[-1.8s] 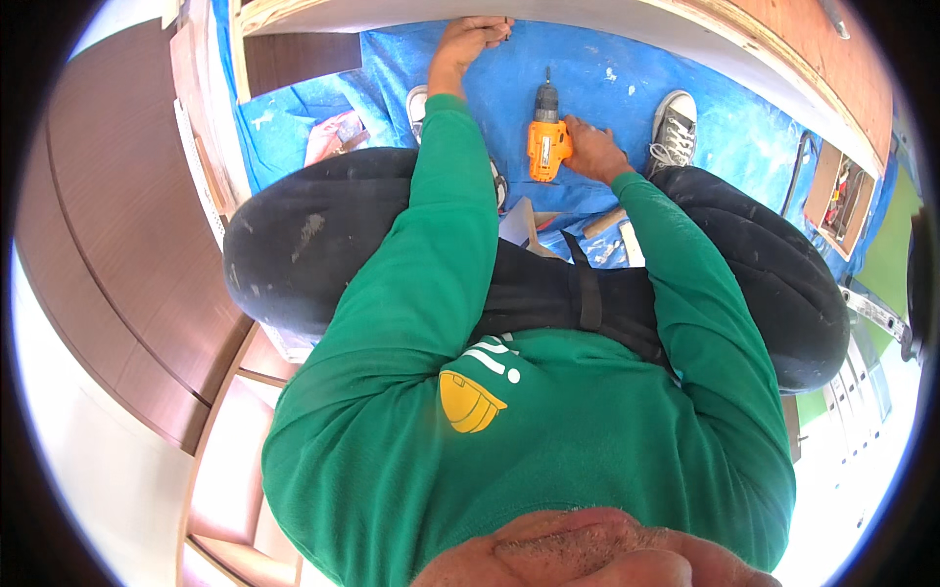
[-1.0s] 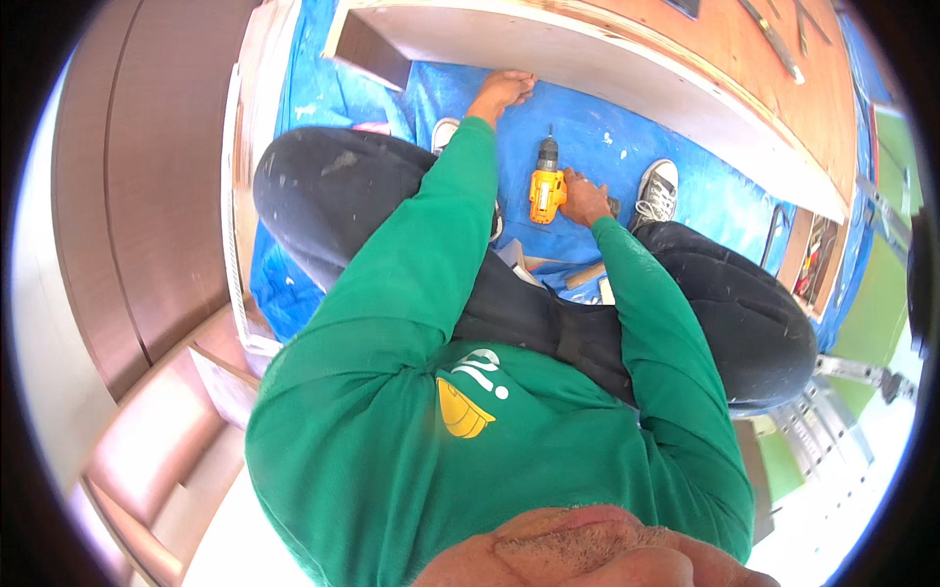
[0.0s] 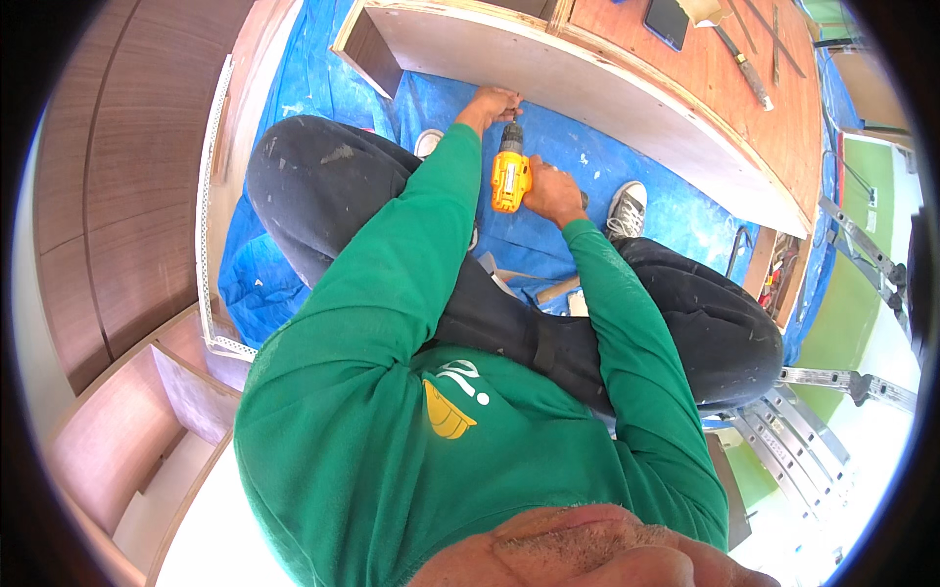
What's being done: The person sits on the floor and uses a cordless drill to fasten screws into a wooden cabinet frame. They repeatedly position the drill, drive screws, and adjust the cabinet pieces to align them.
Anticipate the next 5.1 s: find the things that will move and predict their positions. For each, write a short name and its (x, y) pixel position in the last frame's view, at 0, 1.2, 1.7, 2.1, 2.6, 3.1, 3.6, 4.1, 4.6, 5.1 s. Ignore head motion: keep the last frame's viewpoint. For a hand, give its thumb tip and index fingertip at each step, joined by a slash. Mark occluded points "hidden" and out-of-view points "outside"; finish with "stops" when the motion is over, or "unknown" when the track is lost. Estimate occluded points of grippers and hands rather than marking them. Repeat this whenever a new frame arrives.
orange cordless drill: (511, 178) (497, 178) (496, 178) (497, 177) (496, 177) (501, 162) stops
left hand: (520, 99)/(521, 96) (520, 100)/(520, 99) (520, 100)/(521, 99) (523, 101)/(522, 99) (524, 101)/(522, 100) (512, 156)/(481, 173) (512, 156)/(485, 175) (513, 154)/(488, 172) stops

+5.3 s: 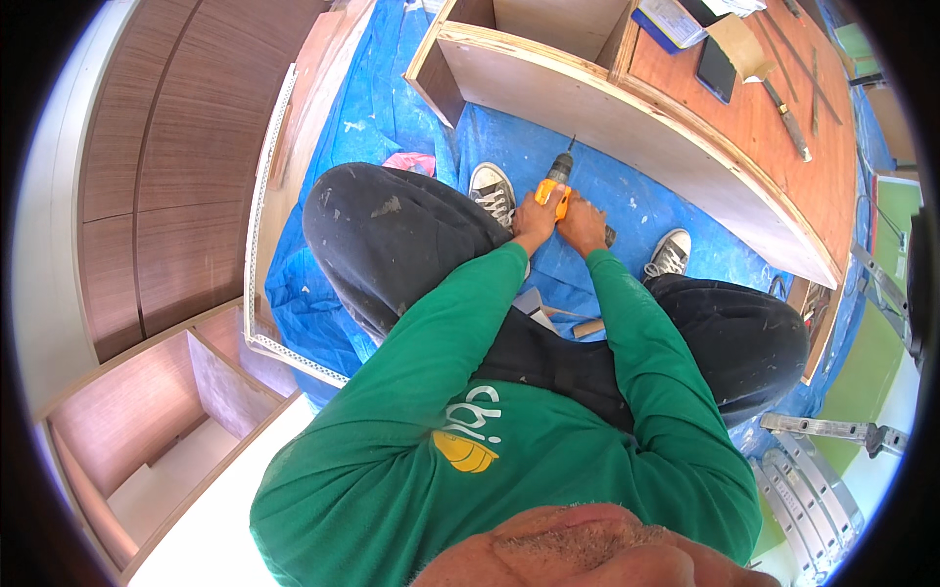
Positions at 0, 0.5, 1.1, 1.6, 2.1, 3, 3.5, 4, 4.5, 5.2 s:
orange cordless drill: (552, 194) (552, 192) (555, 187) (577, 217) (577, 239) (566, 286) (574, 254) (574, 235) (574, 230) (583, 235)
left hand: (560, 188)/(535, 202) (562, 185)/(540, 201) (565, 179)/(543, 198) (601, 103)/(583, 89) (544, 17)/(526, 23) (523, 47)/(498, 59) (526, 48)/(501, 62) (529, 135)/(509, 132) (518, 107)/(529, 113) (488, 94)/(527, 98)
right hand: (567, 215)/(573, 202) (568, 213)/(573, 200) (569, 209)/(575, 195) (594, 225)/(598, 207) (585, 262)/(595, 235) (585, 282)/(587, 270) (584, 262)/(593, 242) (584, 254)/(592, 227) (584, 252)/(593, 220) (602, 232)/(621, 212)

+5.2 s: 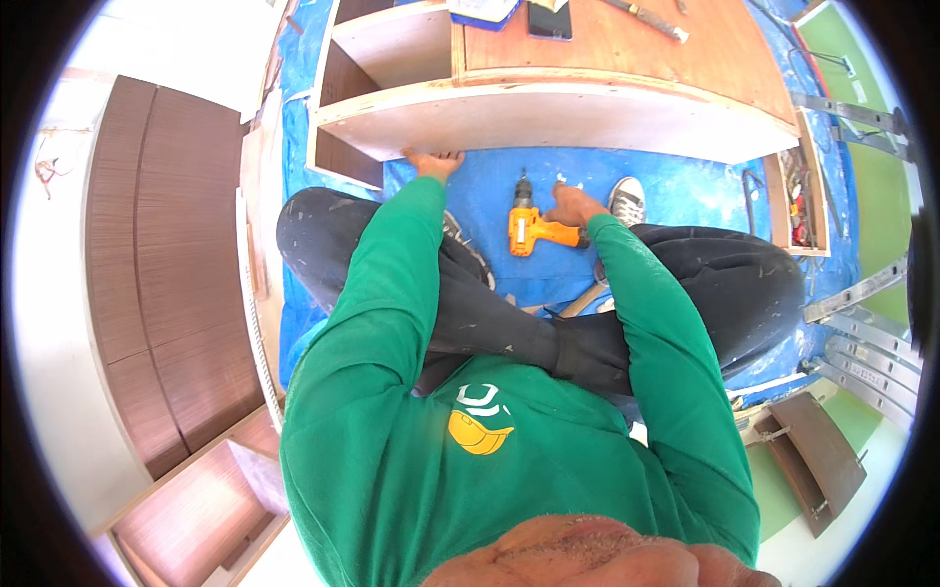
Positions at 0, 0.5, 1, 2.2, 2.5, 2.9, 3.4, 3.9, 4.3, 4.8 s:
left hand: (402, 146)/(438, 134) (411, 151)/(452, 140) (381, 137)/(400, 132) (553, 74)/(552, 59) (570, 90)/(577, 75) (559, 127)/(582, 96) (568, 148)/(582, 115) (558, 165)/(568, 129) (575, 161)/(580, 132) (407, 105)/(370, 77)
right hand: (549, 217)/(560, 191) (537, 339)/(504, 270) (599, 445)/(536, 428) (728, 120)/(721, 84) (758, 152)/(761, 131) (738, 147)/(741, 117) (733, 126)/(734, 121) (732, 130)/(738, 124) stops

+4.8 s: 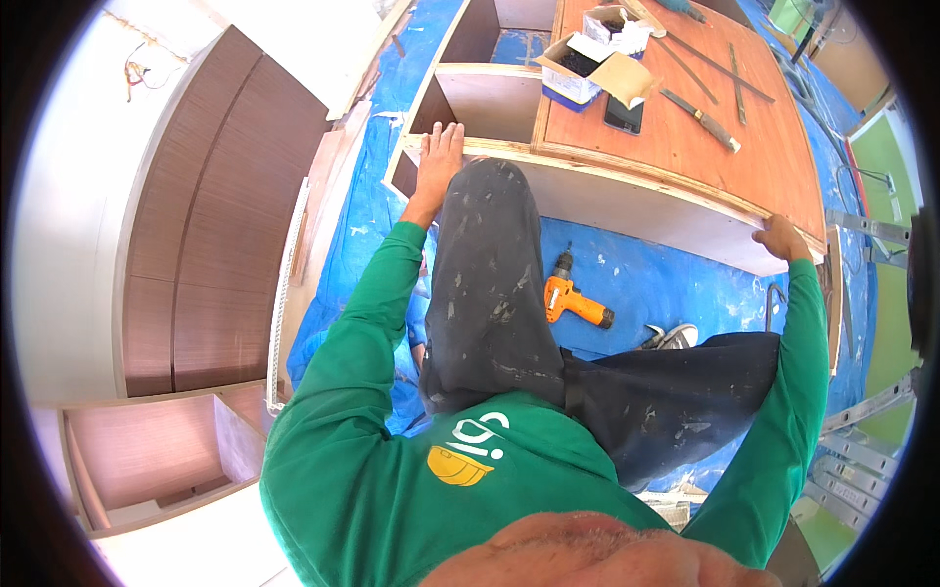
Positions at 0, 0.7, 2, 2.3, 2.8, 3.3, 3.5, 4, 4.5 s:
left hand: (483, 159)/(458, 124) (477, 169)/(467, 140) (486, 138)/(483, 140) (482, 139)/(476, 142) stops
right hand: (756, 238)/(768, 233) (754, 230)/(763, 233) (735, 228)/(743, 237) stops

